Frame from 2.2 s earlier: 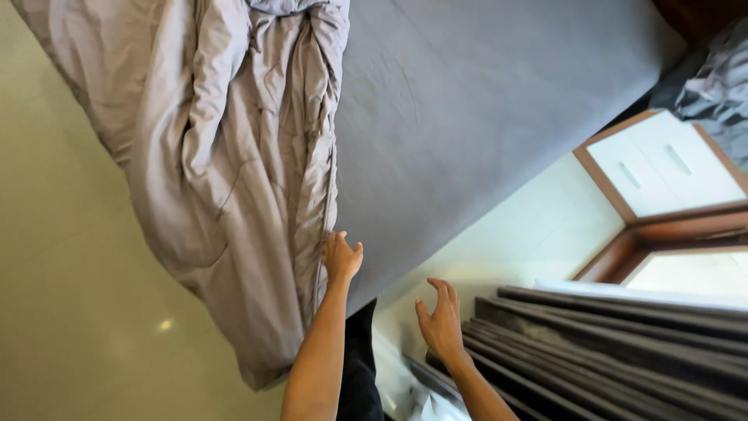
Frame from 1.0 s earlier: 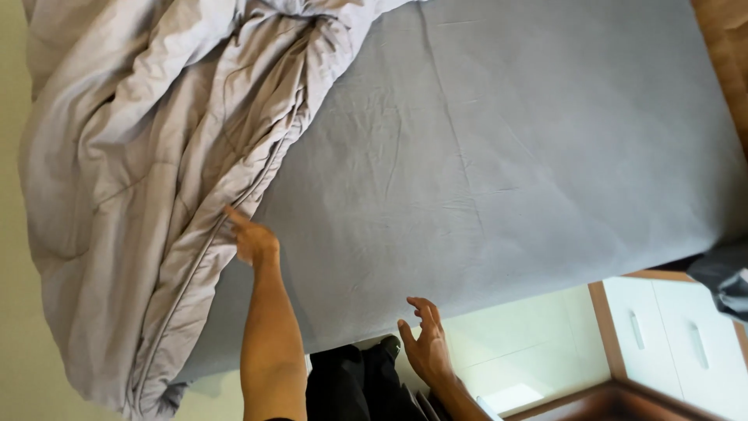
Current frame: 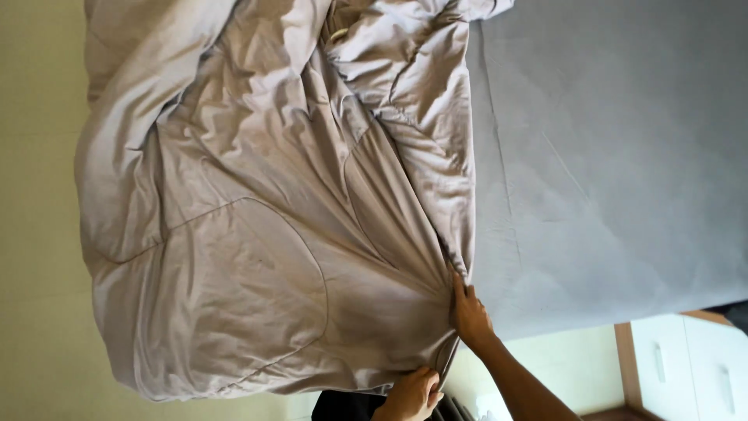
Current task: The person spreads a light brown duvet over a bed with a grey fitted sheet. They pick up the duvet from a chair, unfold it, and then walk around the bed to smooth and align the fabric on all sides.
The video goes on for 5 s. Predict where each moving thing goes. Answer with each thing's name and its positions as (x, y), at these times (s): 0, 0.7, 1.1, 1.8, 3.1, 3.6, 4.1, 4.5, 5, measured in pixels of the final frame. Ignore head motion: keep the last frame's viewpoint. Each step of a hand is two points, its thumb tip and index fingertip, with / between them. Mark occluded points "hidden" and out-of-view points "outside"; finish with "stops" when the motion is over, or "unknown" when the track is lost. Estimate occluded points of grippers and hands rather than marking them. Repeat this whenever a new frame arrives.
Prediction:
light brown duvet: (275, 175) (327, 203) (439, 203) (473, 168) (660, 210) (536, 208) (547, 199) (356, 54) (356, 54)
left hand: (441, 394)/(433, 387) (481, 238)/(444, 229) (596, 356)/(602, 334) (562, 244)/(531, 238) outside (681, 378)/(664, 366) (679, 365)/(655, 352) (627, 369)/(596, 347) (522, 340)/(489, 326)
right hand: (460, 312)/(460, 277) (516, 343)/(521, 319) (629, 315)/(677, 293) (609, 338)/(624, 318) outside (737, 329)/(739, 327) (700, 347)/(701, 331) (667, 334)/(668, 312) (544, 318)/(543, 289)

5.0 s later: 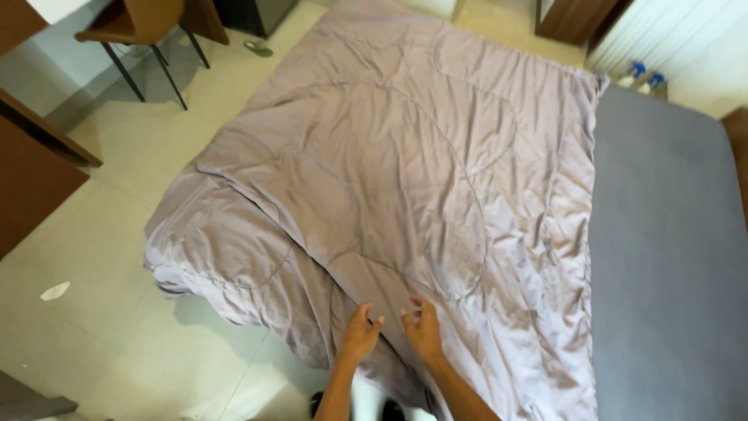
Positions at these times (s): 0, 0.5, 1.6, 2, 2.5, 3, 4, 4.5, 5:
left hand: (382, 318)/(369, 303) (251, 284)/(244, 271) (28, 122)/(20, 104) (3, 63)/(6, 50) (91, 4)/outside outside outside outside outside
right hand: (404, 314)/(414, 298) (277, 264)/(289, 249) (77, 127)/(99, 113) (45, 79)/(70, 71) (121, 28)/(141, 24) outside outside outside outside

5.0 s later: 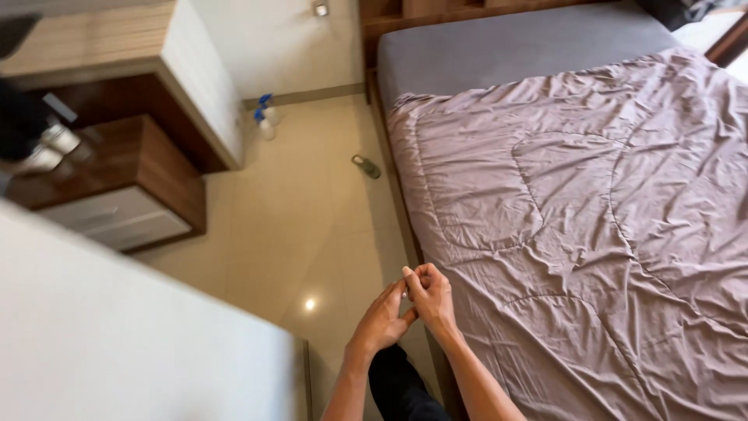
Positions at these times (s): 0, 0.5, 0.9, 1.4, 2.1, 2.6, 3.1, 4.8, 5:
light brown duvet: (596, 228) (596, 228) (596, 228) (596, 228) (596, 228) (596, 228) (596, 228) (533, 158) (528, 157)
left hand: (418, 310)/(411, 277) (381, 141)/(383, 134) (398, 76)/(404, 75) (422, 61)/(431, 60) (437, 92)/(447, 92) (419, 126)/(435, 120) (428, 116)/(432, 113) (410, 114)/(412, 114) (411, 111)/(410, 112)
right hand: (405, 269)/(411, 280) (379, 125)/(382, 134) (401, 80)/(404, 87) (428, 54)/(434, 59) (442, 72)/(448, 76) (419, 109)/(424, 113) (412, 103)/(421, 106) unknown

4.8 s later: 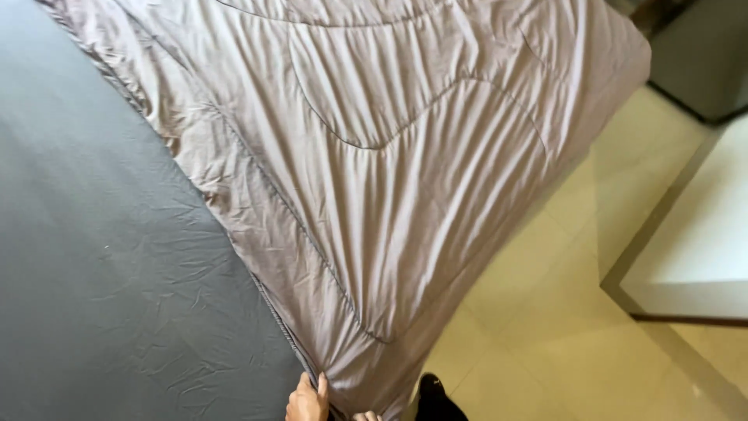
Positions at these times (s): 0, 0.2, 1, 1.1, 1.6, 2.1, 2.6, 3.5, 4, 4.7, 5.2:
light brown duvet: (362, 129) (363, 136) (387, 119) (385, 121) (328, 98) (328, 98) (328, 98) (328, 98) (434, 67) (490, 59) (486, 52)
left hand: (323, 377)/(310, 378) (319, 381)/(309, 385) (300, 353)/(287, 362) (304, 360)/(282, 364) (382, 378)/(362, 360) (500, 327)/(491, 298) (533, 292)/(521, 270) (612, 152)/(590, 155) (590, 135)/(568, 149) (627, 119)/(616, 127) (632, 142)/(622, 160)

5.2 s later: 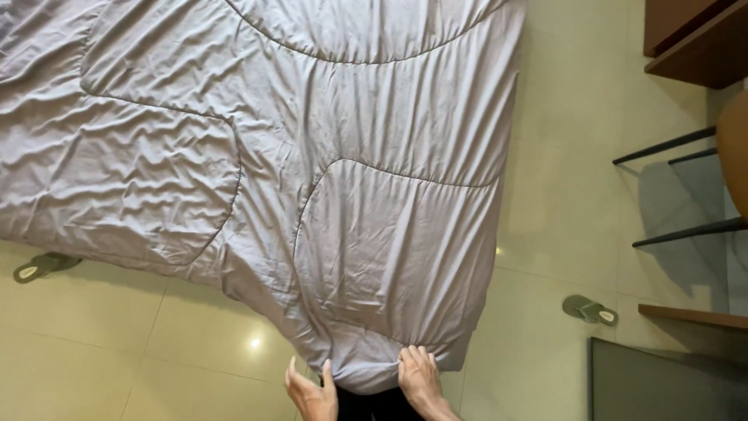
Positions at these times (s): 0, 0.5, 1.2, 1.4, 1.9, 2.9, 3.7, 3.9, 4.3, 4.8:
light brown duvet: (286, 134) (274, 153) (257, 150) (250, 141) (258, 126) (185, 88) (176, 86) (167, 89) (139, 106) (99, 89)
left hand: (325, 363)/(293, 363) (289, 288)/(263, 296) (213, 269)/(208, 288) (195, 267)/(205, 287) (185, 296)/(195, 310) (97, 239)/(102, 260) (52, 205)/(57, 208) (31, 203)/(39, 208) outside outside
right hand: (400, 361)/(402, 361) (396, 355)/(397, 329) (316, 305)/(320, 277) (292, 302)/(296, 275) (234, 261)/(236, 234) (102, 255)/(102, 224) (32, 223)/(49, 198) (15, 223)/(32, 201) (3, 240)/(28, 216) outside

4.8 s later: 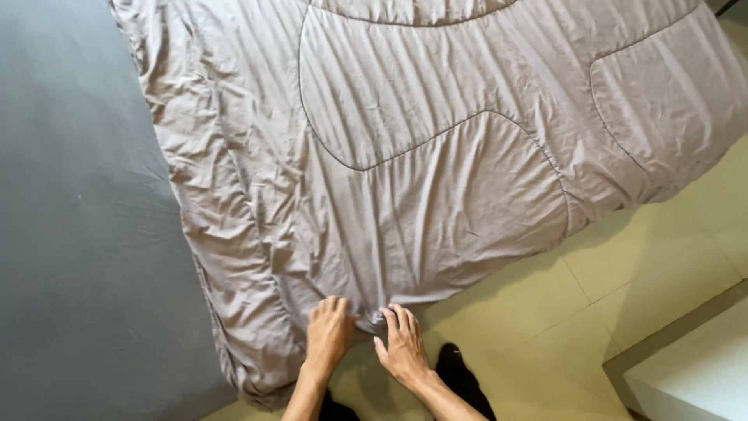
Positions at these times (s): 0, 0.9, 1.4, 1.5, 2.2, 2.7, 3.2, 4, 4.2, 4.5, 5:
light brown duvet: (392, 140) (372, 138) (361, 117) (366, 80) (366, 80) (366, 80) (449, 101) (455, 28) stops
left hand: (350, 315)/(342, 304) (231, 335)/(227, 336) (263, 364)/(223, 359) unknown
right hand: (374, 338)/(381, 305) (304, 368)/(310, 369) (362, 379)/(370, 374) (373, 384)/(382, 376) (539, 394)/(552, 382) (630, 311)/(645, 300) (653, 255)/(659, 240) outside outside outside outside

